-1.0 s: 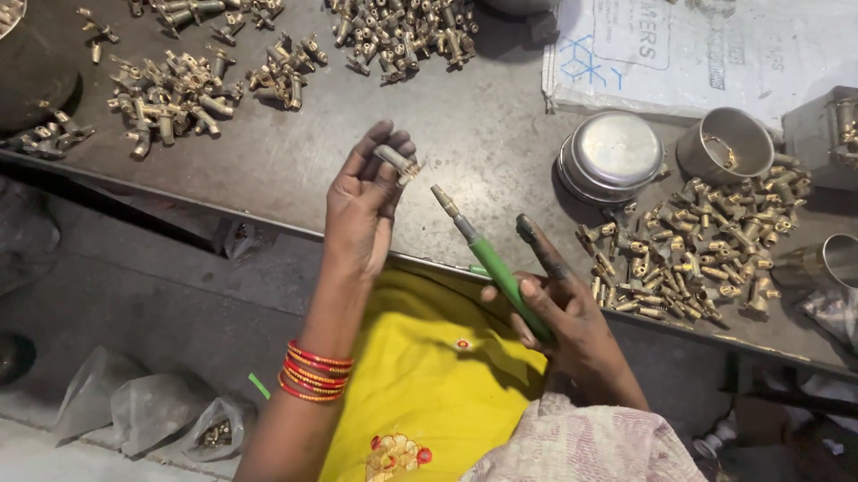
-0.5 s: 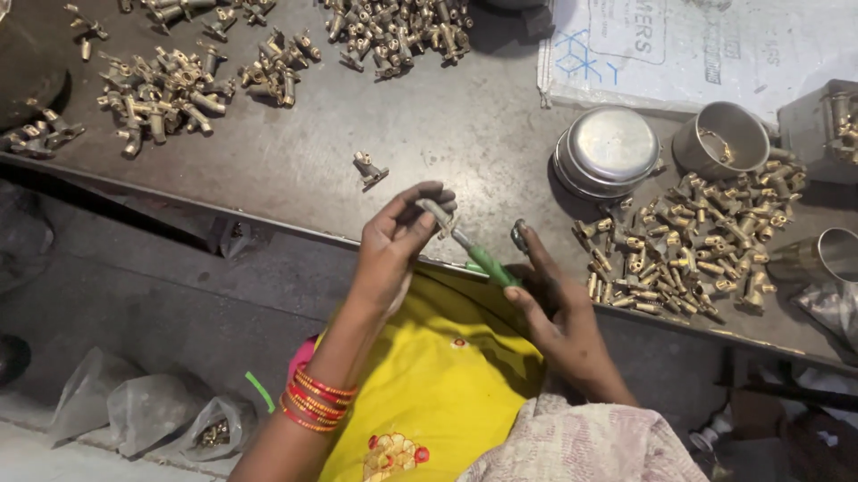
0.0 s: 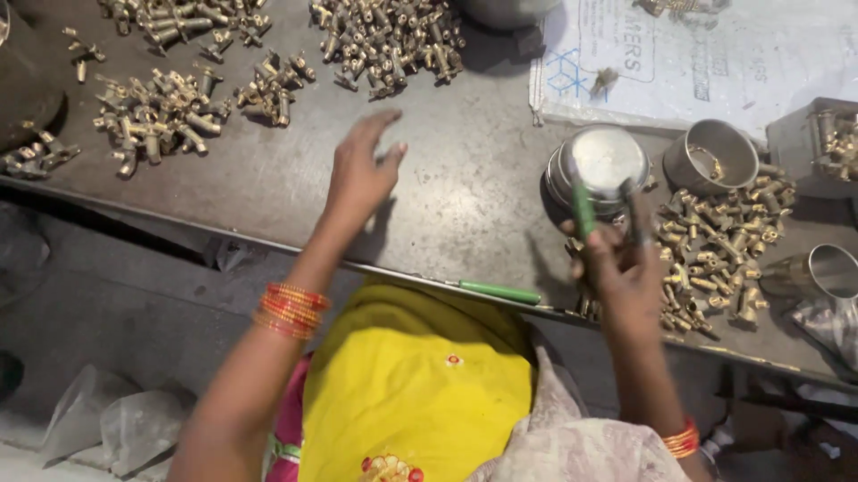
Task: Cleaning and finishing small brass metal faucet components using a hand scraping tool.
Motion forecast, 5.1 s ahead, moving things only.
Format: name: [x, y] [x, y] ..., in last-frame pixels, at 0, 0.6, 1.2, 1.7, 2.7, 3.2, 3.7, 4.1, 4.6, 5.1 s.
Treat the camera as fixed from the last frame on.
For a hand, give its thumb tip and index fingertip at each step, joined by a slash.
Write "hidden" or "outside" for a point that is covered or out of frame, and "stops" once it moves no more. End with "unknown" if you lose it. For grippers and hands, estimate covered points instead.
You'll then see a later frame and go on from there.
green-handled scraping tool: [583, 212] [526, 225] [524, 230] [499, 246] [458, 265] [470, 272] [439, 337] [448, 372] [425, 379] [426, 298]
small bunch of brass faucet components: hidden hidden [436, 176] [434, 176] [374, 181] stops
brass faucet component: hidden hidden hidden [401, 177] [391, 209] [388, 237] [416, 261] [442, 283] [417, 263] [393, 244]
left hand: [401, 146]/[396, 110] [412, 130]/[424, 116] [419, 171]/[422, 161] [423, 170]/[428, 162] [401, 208]/[396, 176] [408, 244]/[407, 210] [453, 258]/[462, 256] [473, 274]/[479, 283] [464, 277]/[470, 285] [422, 224]/[427, 225]
right hand: [593, 233]/[636, 182] [542, 260]/[567, 207] [538, 262]/[565, 208] [516, 278]/[548, 217] [489, 293]/[493, 237] [493, 297]/[518, 233] [465, 297]/[502, 196] [449, 272]/[491, 201] [446, 262]/[437, 213] [448, 298]/[467, 218]

